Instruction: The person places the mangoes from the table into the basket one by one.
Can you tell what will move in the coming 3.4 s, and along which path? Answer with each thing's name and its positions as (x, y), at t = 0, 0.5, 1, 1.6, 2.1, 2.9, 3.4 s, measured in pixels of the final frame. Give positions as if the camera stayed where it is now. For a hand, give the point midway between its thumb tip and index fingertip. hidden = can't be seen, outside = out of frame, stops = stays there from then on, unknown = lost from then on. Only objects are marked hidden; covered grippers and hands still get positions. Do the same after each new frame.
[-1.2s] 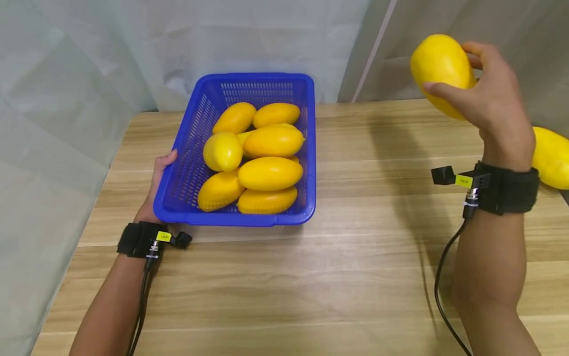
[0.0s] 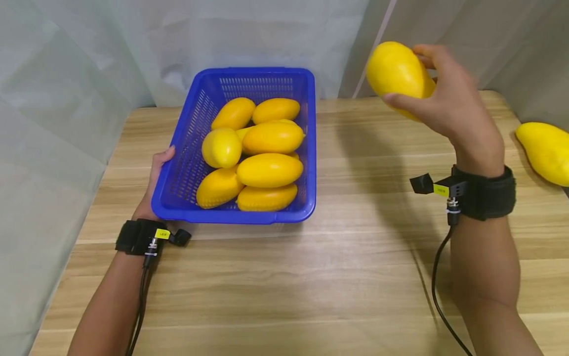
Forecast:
large yellow mango: (401, 80) (387, 79) (363, 89) (343, 100) (333, 108) (315, 118) (293, 129)
right hand: (395, 71) (381, 75) (353, 87) (333, 100) (324, 108) (304, 119) (285, 129)

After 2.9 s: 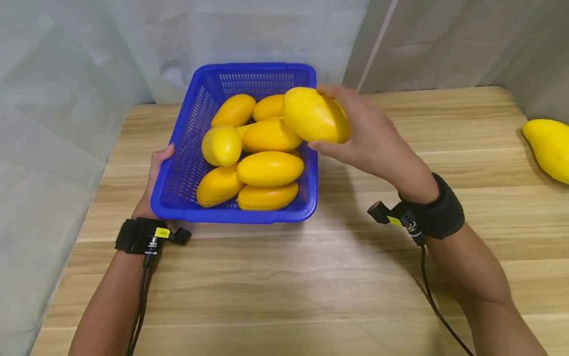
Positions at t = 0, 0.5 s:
large yellow mango: (317, 116) (293, 126)
right hand: (305, 116) (285, 127)

